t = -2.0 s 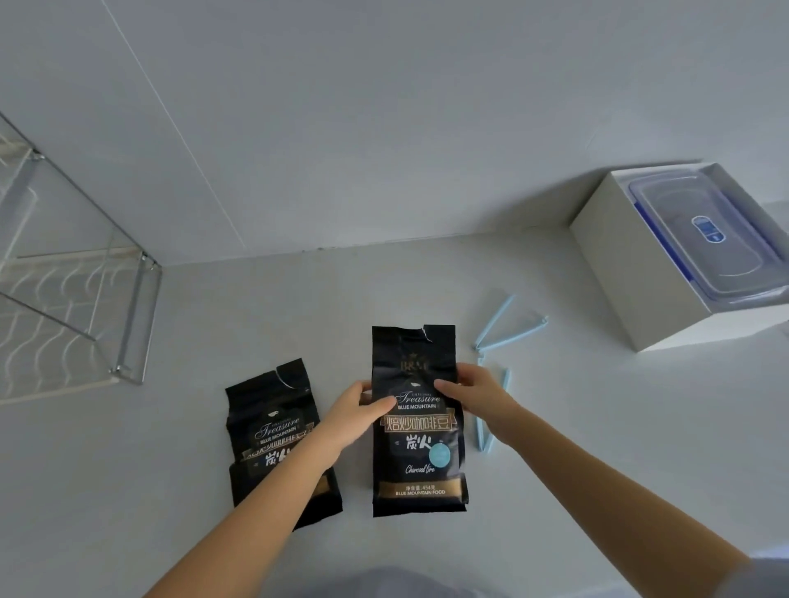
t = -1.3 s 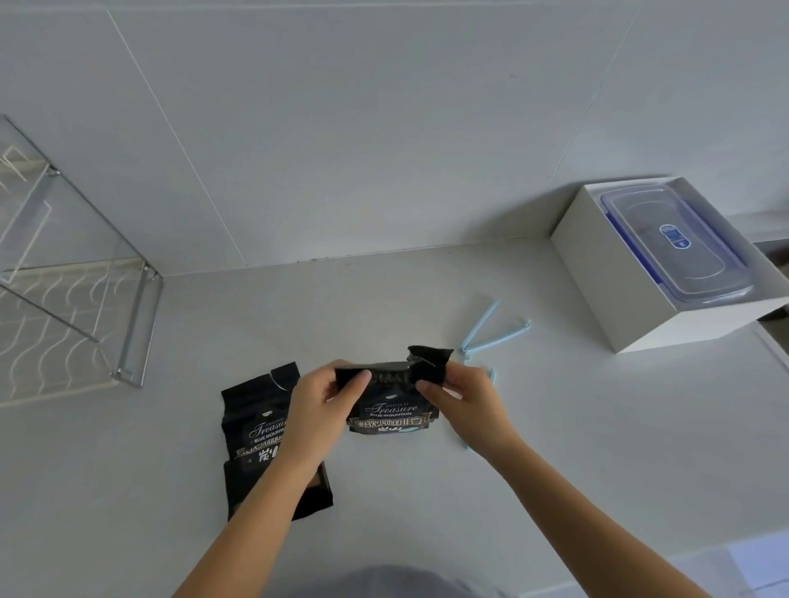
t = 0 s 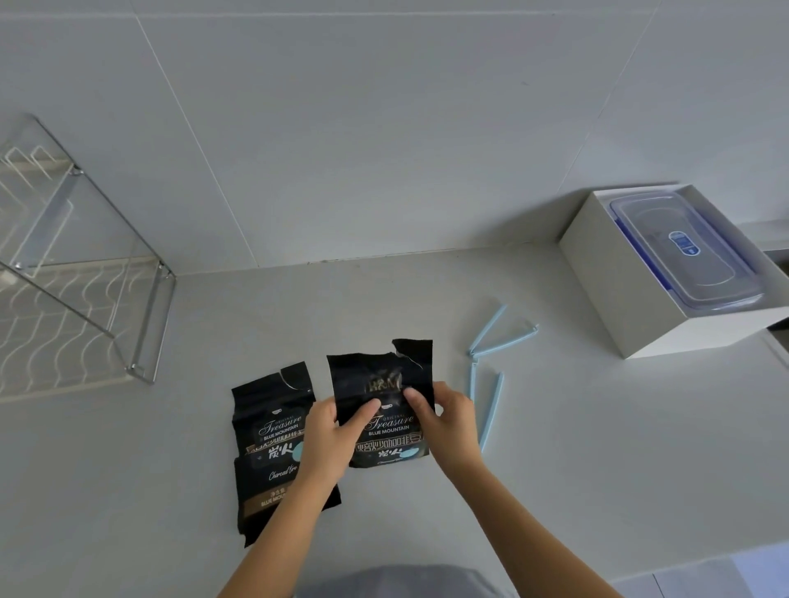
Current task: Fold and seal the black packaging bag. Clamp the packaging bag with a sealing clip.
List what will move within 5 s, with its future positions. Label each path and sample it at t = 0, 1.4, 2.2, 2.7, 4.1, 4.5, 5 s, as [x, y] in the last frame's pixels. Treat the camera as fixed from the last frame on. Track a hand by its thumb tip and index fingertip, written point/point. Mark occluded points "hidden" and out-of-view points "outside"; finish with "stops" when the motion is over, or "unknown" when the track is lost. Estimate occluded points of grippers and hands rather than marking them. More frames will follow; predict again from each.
black coffee bag: [385, 407] [388, 393] [386, 458] [390, 470] [395, 482] stops
light blue sealing clip: [485, 404] [485, 404] [485, 404] [485, 404] [484, 405] [459, 419] [421, 391]
left hand: [375, 400]/[372, 401] [348, 404]/[345, 362] [357, 425]/[328, 363] [363, 447]/[358, 413] [377, 443]/[366, 447] [380, 456]/[365, 458] [381, 458]/[365, 463]
right hand: [405, 390]/[410, 402] [426, 385]/[415, 358] [417, 414]/[401, 381] [420, 421]/[409, 403] [465, 435]/[477, 417] [485, 443]/[476, 451] [446, 418]/[435, 431]

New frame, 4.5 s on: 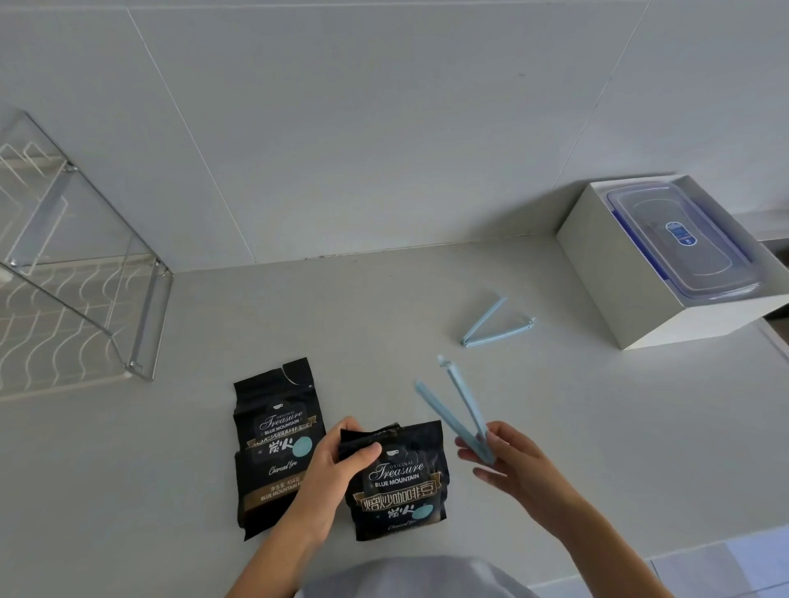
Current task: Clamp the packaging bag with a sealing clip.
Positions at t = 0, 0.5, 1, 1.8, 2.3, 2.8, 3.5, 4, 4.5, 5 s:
light blue sealing clip: [459, 411] [421, 383] [456, 399] [406, 440] [395, 442] [386, 451] [380, 447] [380, 452] [384, 445] [386, 450]
left hand: [381, 449]/[365, 450] [381, 451]/[366, 456] [384, 449]/[369, 454] [383, 450]/[372, 448] [382, 450]/[386, 440] [397, 460]/[398, 441] [385, 462]/[392, 437] [378, 464]/[377, 451] [369, 467]/[372, 464] [323, 453]/[341, 447]
right hand: [485, 434]/[475, 442] [446, 410]/[435, 423] [501, 411]/[498, 414] [449, 436]/[448, 432] [436, 442]/[431, 415] [395, 461]/[381, 421] [377, 458]/[370, 430] [369, 458]/[367, 436] [335, 459]/[340, 443] [336, 455]/[344, 449]

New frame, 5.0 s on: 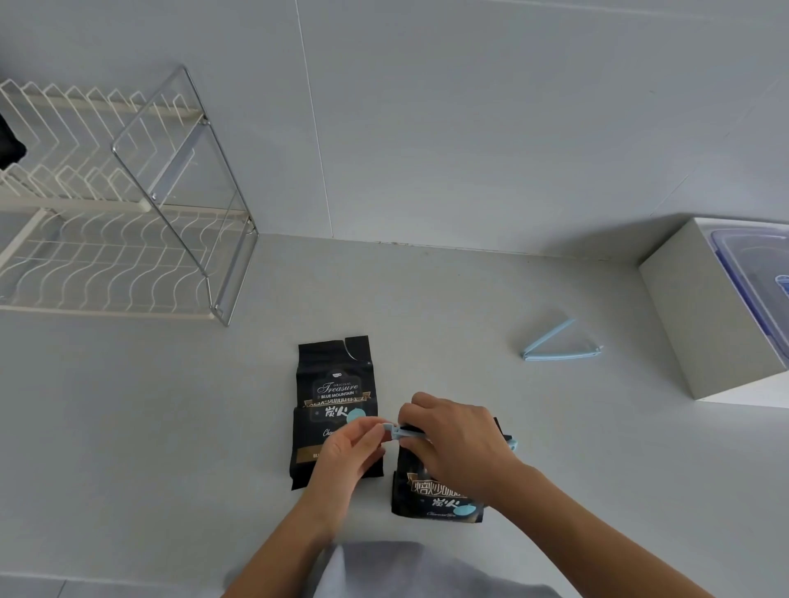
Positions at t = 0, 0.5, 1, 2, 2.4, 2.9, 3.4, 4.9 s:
left hand: [385, 427]/[397, 426] [386, 427]/[400, 427] [392, 418]/[408, 417] [397, 420]/[414, 425] [394, 422]/[408, 417] [394, 425]/[406, 418] [396, 426]/[407, 423] [398, 427]/[412, 428]
right hand: [397, 431]/[403, 428] [399, 436]/[408, 435] [403, 430]/[411, 428] [398, 427]/[407, 433] [395, 433]/[403, 420] [421, 416]/[416, 420] [422, 417]/[423, 421] [405, 437]/[429, 440]

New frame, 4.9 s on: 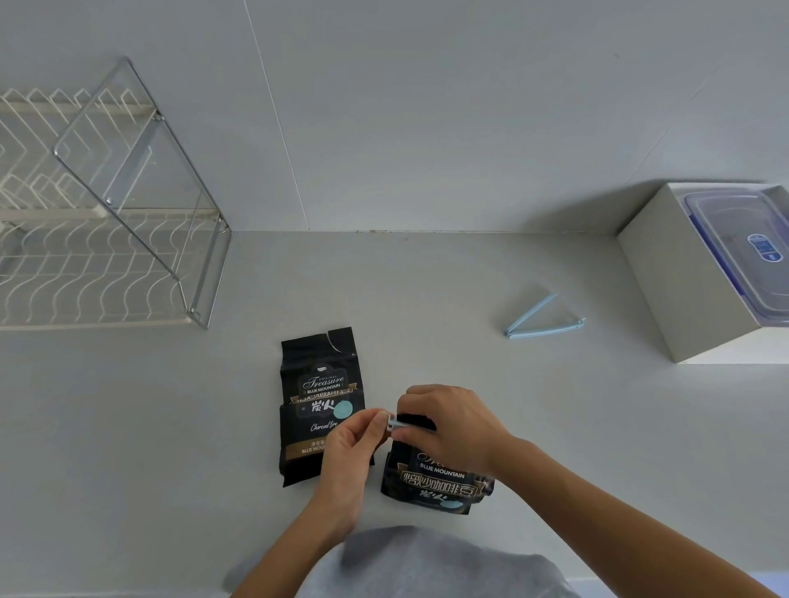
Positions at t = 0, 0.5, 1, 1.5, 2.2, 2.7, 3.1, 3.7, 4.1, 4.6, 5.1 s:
left hand: [383, 416]/[398, 416] [385, 417]/[397, 420] [385, 418]/[396, 418] [390, 418]/[399, 428] [401, 428]/[400, 436] [382, 422]/[390, 419] [411, 446]/[405, 415] [413, 439]/[407, 427] [407, 443]/[396, 421] [377, 424]/[387, 421] [379, 417]/[386, 418]
right hand: [390, 426]/[414, 426] [389, 425]/[412, 427] [382, 430]/[416, 433] [384, 431]/[423, 431] [389, 442]/[421, 443] [420, 442]/[425, 427] [422, 442]/[427, 429] [392, 437]/[412, 423] [385, 435]/[393, 427] [382, 430]/[396, 428] [382, 424]/[398, 425]

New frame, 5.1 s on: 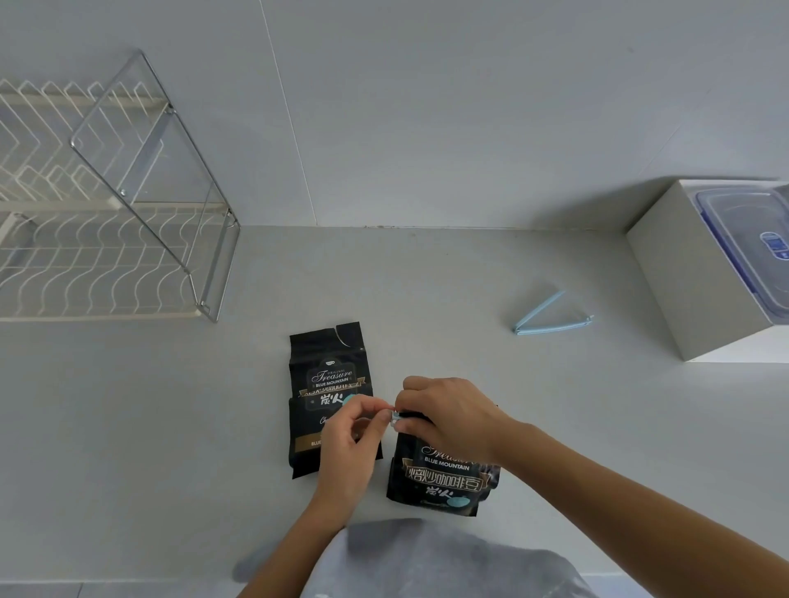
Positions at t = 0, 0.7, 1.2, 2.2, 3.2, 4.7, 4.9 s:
black coffee bag: [443, 465] [446, 464] [451, 454] [451, 451] [454, 452] [451, 462] [450, 462]
light blue sealing clip: [441, 428] [449, 436] [487, 413] [561, 452] [523, 357] [452, 422] [450, 421]
left hand: [388, 410]/[396, 411] [401, 420]/[413, 403] [437, 424]/[445, 412] [443, 429]/[441, 414] [430, 418]/[442, 411] [422, 409]/[433, 401] [414, 418]/[418, 410]
right hand: [392, 417]/[407, 418] [404, 432]/[416, 408] [444, 391]/[441, 372] [518, 404]/[501, 394] [531, 322]/[516, 319] [405, 402]/[415, 408] [403, 402]/[409, 394]

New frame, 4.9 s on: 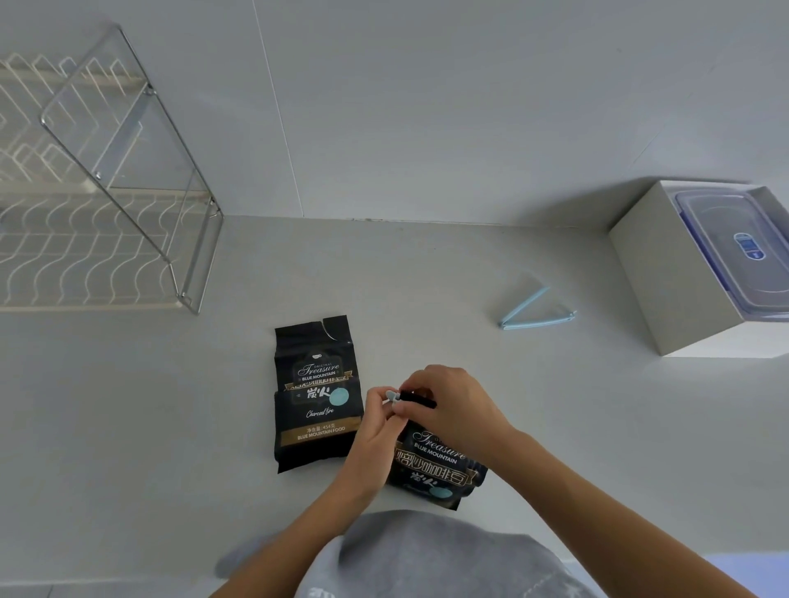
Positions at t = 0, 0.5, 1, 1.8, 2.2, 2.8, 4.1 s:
light blue sealing clip: [438, 414] [435, 417] [434, 417] [436, 420] [439, 424] [441, 429] [441, 439]
left hand: [402, 412]/[406, 404] [403, 404]/[406, 406] [392, 396]/[402, 396] [392, 395]/[402, 402] [396, 391]/[407, 403] [397, 392]/[411, 404] [393, 399]/[406, 409]
right hand: [391, 395]/[397, 388] [392, 391]/[407, 391] [387, 405]/[402, 398] [388, 407]/[408, 408] [390, 411]/[410, 408] [416, 403]/[426, 403] [387, 413]/[379, 416]

